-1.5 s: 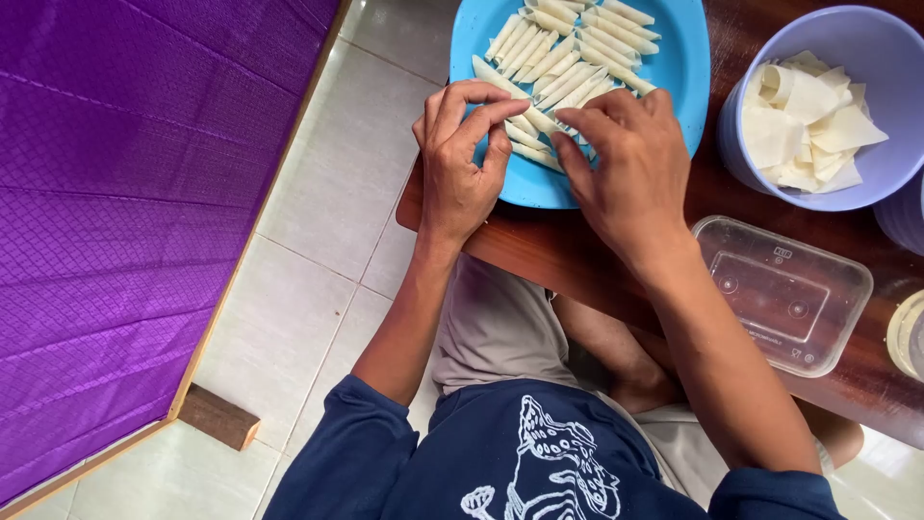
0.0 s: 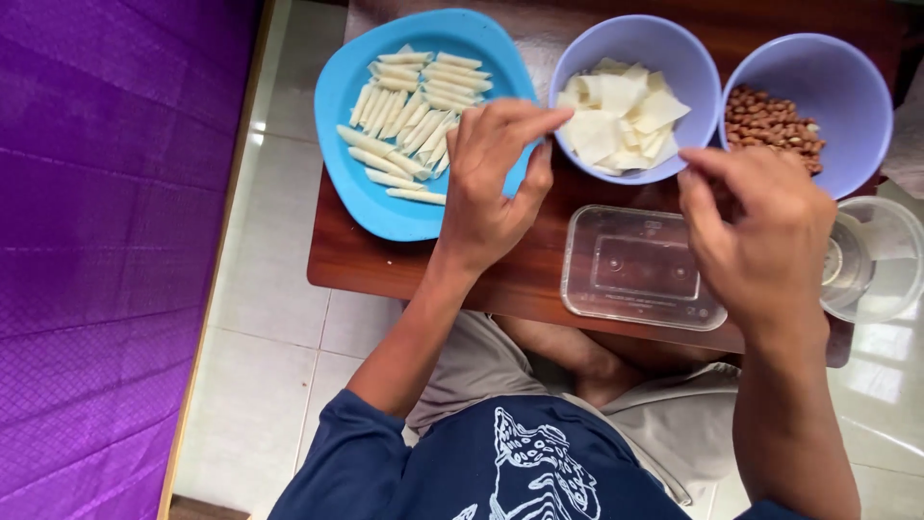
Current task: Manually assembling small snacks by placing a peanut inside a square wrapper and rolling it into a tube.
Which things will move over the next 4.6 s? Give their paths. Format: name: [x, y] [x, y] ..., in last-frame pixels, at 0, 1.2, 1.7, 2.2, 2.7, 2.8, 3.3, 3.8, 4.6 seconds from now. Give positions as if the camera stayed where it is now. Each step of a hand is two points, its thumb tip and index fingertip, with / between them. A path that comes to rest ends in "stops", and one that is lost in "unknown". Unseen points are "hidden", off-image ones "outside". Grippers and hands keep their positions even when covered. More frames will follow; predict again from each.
thin white snack wrapper: hidden [682, 117] [691, 117] [694, 111] [683, 136] [679, 139] [695, 160] [732, 166] [684, 257]
left hand: [549, 157]/[569, 115] [700, 110]/[710, 104] [707, 96]/[718, 75] [703, 69]/[712, 97] [725, 83]/[726, 97] [731, 83]/[723, 103] [737, 118]/[720, 140] [763, 154]/[718, 182] [704, 249]/[705, 249]
right hand: [688, 180]/[687, 151] [718, 135]/[763, 59] [729, 109]/[731, 90] [733, 108]/[728, 102] [732, 107]/[732, 94] [726, 111]/[732, 98] [750, 117]/[732, 126] [807, 129]/[760, 143] [755, 234]/[722, 237]

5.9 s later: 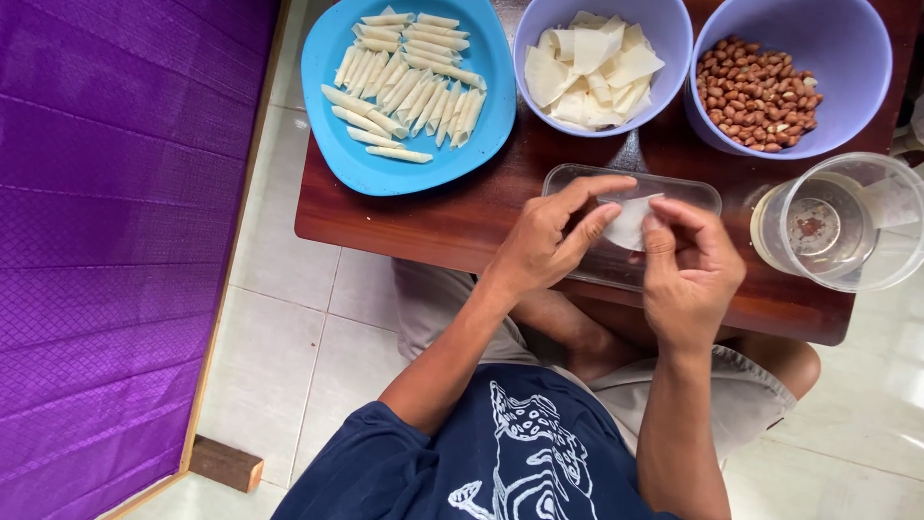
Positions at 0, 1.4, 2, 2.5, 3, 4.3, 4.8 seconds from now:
left hand: [609, 215]/[628, 186] [617, 233]/[629, 233] [669, 250]/[671, 230] [761, 28]/[794, 6] [754, 28]/outside [609, 244]/[617, 235] [609, 239]/[619, 229]
right hand: [649, 211]/[656, 196] [686, 242]/[688, 231] [705, 241]/[702, 229] [796, 90]/[781, 68] [793, 60]/[777, 45] [629, 235]/[628, 235] [625, 234]/[627, 226]

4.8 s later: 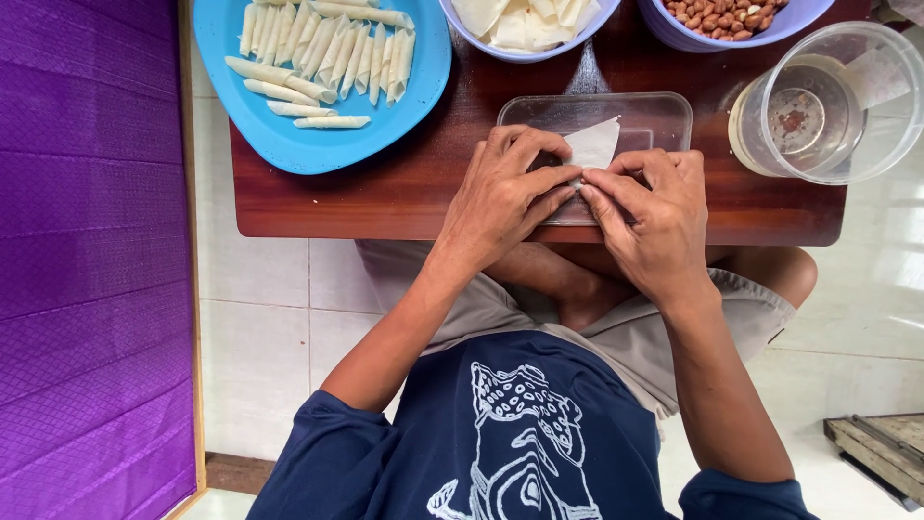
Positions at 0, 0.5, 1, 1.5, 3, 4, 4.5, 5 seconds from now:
left hand: [567, 190]/[576, 176] [570, 185]/[571, 180] [572, 185]/[573, 183] [575, 184]/[581, 173] [588, 172]/[585, 168] [588, 164]/[585, 162] [592, 161]/[586, 158] [593, 161]/[588, 155]
right hand: [582, 182]/[582, 173] [580, 183]/[585, 175] [580, 189]/[583, 186] [591, 180]/[589, 176] [595, 171]/[599, 170] [599, 166]/[601, 165] stops

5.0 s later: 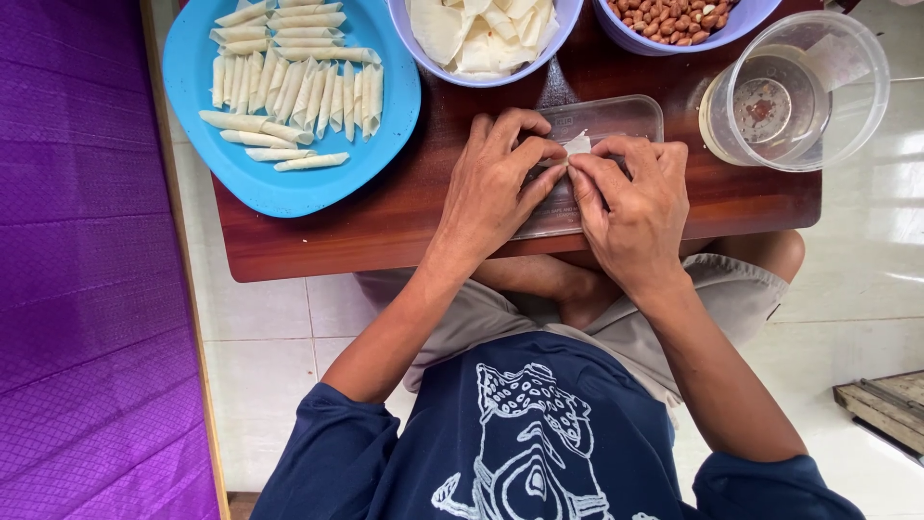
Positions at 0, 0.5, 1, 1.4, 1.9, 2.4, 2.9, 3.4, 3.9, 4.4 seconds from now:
thin white snack wrapper: [576, 147] [577, 147] [579, 145] [563, 152] [585, 153] [578, 168] [551, 181] [529, 196] [541, 194] hidden
left hand: [563, 163]/[558, 158] [563, 159]/[559, 156] [568, 155]/[561, 154] [550, 171]/[554, 148] [585, 181]/[583, 171] [589, 197]/[583, 172] [573, 201]/[554, 183] [528, 218]/[527, 198] [516, 200]/[516, 182] [481, 210]/[482, 198]
right hand: [572, 163]/[573, 163] [573, 161]/[576, 160] [578, 158]/[578, 155] [575, 155]/[580, 151] [596, 163]/[587, 162] [588, 179]/[570, 205] [577, 197]/[560, 189] [523, 208]/[519, 214] [539, 203]/[533, 205] [492, 208]/[491, 204]

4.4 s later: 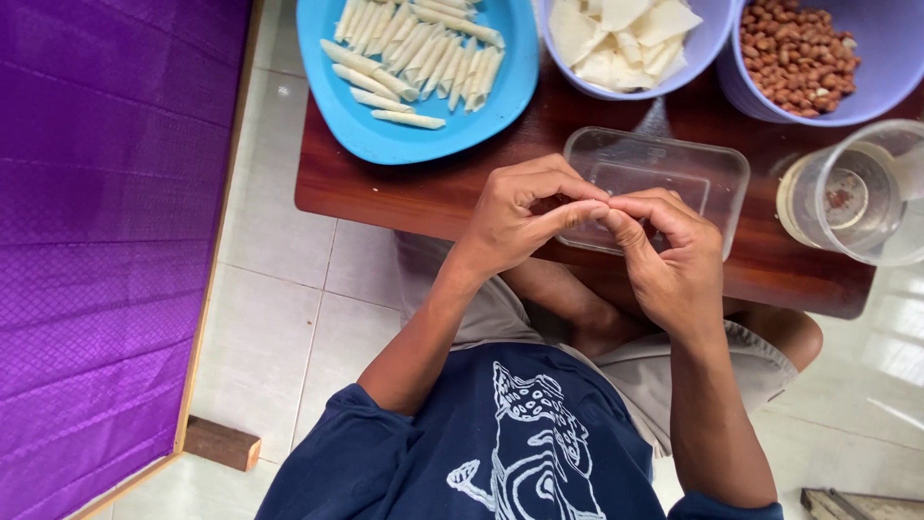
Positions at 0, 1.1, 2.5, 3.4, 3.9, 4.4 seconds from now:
thin white snack wrapper: hidden [408, 94] [445, 109] stops
left hand: [599, 211]/[605, 200] [375, 100]/[391, 83] [604, 208]/[637, 177] [651, 224]/[658, 161] outside outside
right hand: [602, 213]/[600, 209] [419, 104]/[431, 100] [659, 174]/[660, 158] [678, 241]/[688, 197] [663, 27]/outside outside

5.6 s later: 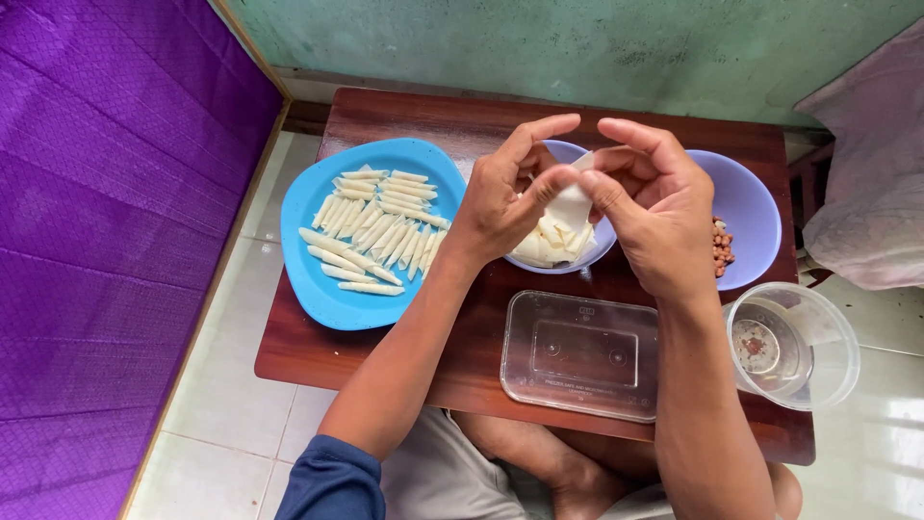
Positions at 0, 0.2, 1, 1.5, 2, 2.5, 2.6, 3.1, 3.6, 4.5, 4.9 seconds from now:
thin white snack wrapper: [573, 192] [580, 173] [581, 171] [588, 169] [586, 185] [588, 182] [578, 180] [587, 190] [556, 195] hidden hidden
left hand: [571, 167]/[571, 122] [572, 169]/[576, 157] [566, 173]/[570, 170] [566, 171]/[570, 140] [572, 187]/[580, 164] [568, 181]/[572, 167] [557, 175]/[562, 163] [557, 186]/[563, 167] [528, 142]/[530, 142] [560, 164]/[572, 138] [574, 174]/[579, 159]
right hand: [582, 174]/[605, 119] [598, 164]/[617, 122] [590, 174]/[585, 160] [585, 185]/[596, 139] [608, 172]/[594, 172] [596, 182]/[595, 165] [609, 177]/[608, 165] [584, 209]/[582, 174] [574, 203]/[562, 181] [590, 186]/[588, 154] [586, 172]/[584, 170]

